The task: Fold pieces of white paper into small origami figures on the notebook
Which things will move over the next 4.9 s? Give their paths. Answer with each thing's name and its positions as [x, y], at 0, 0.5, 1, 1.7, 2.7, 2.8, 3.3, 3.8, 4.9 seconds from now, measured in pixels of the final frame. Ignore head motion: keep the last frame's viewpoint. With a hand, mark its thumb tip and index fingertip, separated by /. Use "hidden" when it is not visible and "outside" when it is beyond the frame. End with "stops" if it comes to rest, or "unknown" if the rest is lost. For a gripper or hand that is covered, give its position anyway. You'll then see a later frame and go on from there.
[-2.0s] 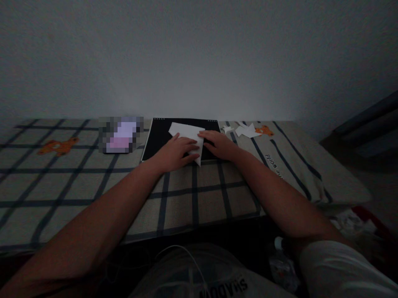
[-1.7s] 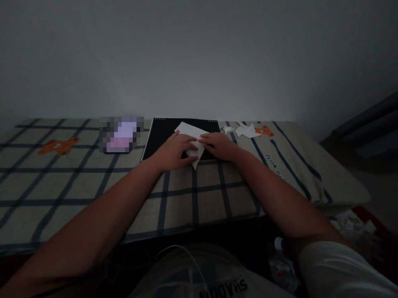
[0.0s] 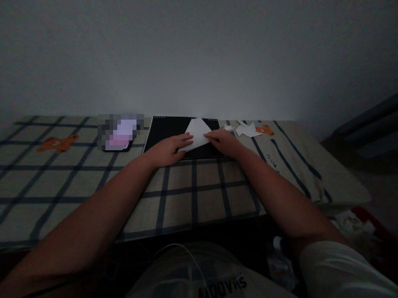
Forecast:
left hand: [184, 153]/[195, 143] [184, 153]/[195, 144] [183, 145]/[191, 142] stops

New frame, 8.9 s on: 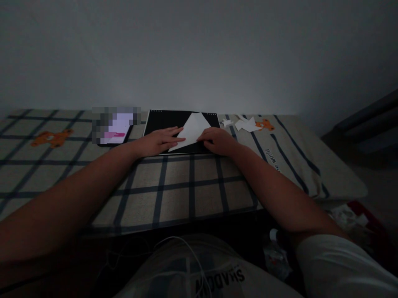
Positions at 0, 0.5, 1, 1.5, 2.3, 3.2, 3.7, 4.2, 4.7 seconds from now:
right hand: [205, 143]/[196, 143] [205, 142]/[196, 144] [205, 142]/[196, 143] [206, 140]/[196, 140] [206, 142]/[196, 142] [208, 138]/[198, 137] [208, 137]/[198, 135] [208, 139]/[197, 137] [206, 140]/[196, 140]

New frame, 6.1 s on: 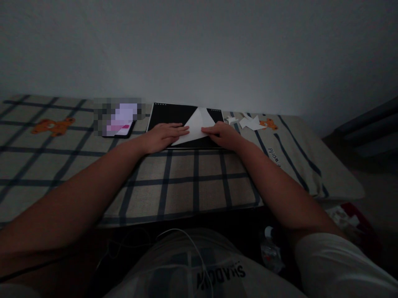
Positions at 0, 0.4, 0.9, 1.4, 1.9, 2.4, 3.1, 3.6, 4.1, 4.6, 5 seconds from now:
right hand: [210, 135]/[200, 131] [210, 135]/[201, 132] [210, 135]/[200, 132] [210, 135]/[200, 132] [210, 135]/[200, 132] [211, 133]/[201, 132] [213, 134]/[201, 132] [211, 138]/[200, 135] [206, 141]/[194, 138] [209, 138]/[199, 135] [215, 136]/[202, 135]

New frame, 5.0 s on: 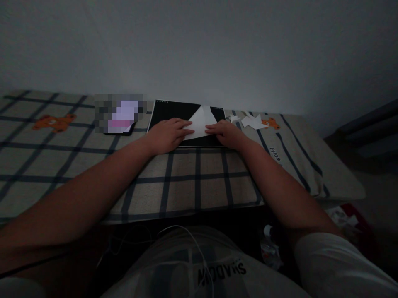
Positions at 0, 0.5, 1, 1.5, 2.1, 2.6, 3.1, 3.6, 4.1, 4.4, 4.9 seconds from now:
left hand: [184, 136]/[193, 132] [188, 142]/[193, 139] [203, 154]/[198, 142] [201, 149]/[199, 144] [200, 151]/[199, 142] [199, 150]/[198, 138] [198, 150]/[198, 138] [197, 150]/[194, 136] stops

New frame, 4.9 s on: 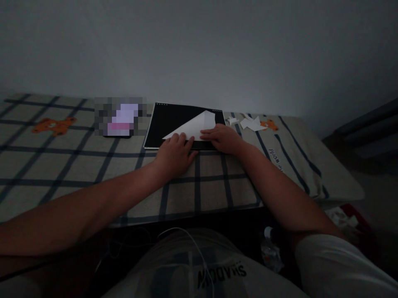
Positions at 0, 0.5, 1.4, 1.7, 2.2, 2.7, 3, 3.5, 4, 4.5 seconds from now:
right hand: [212, 140]/[199, 139] [212, 140]/[199, 139] [212, 140]/[199, 139] [210, 139]/[199, 139] [199, 136]/[186, 131] [196, 131]/[189, 131] [194, 131]/[189, 129] [199, 131]/[187, 125] [193, 130]/[186, 130] [193, 131]/[185, 128]

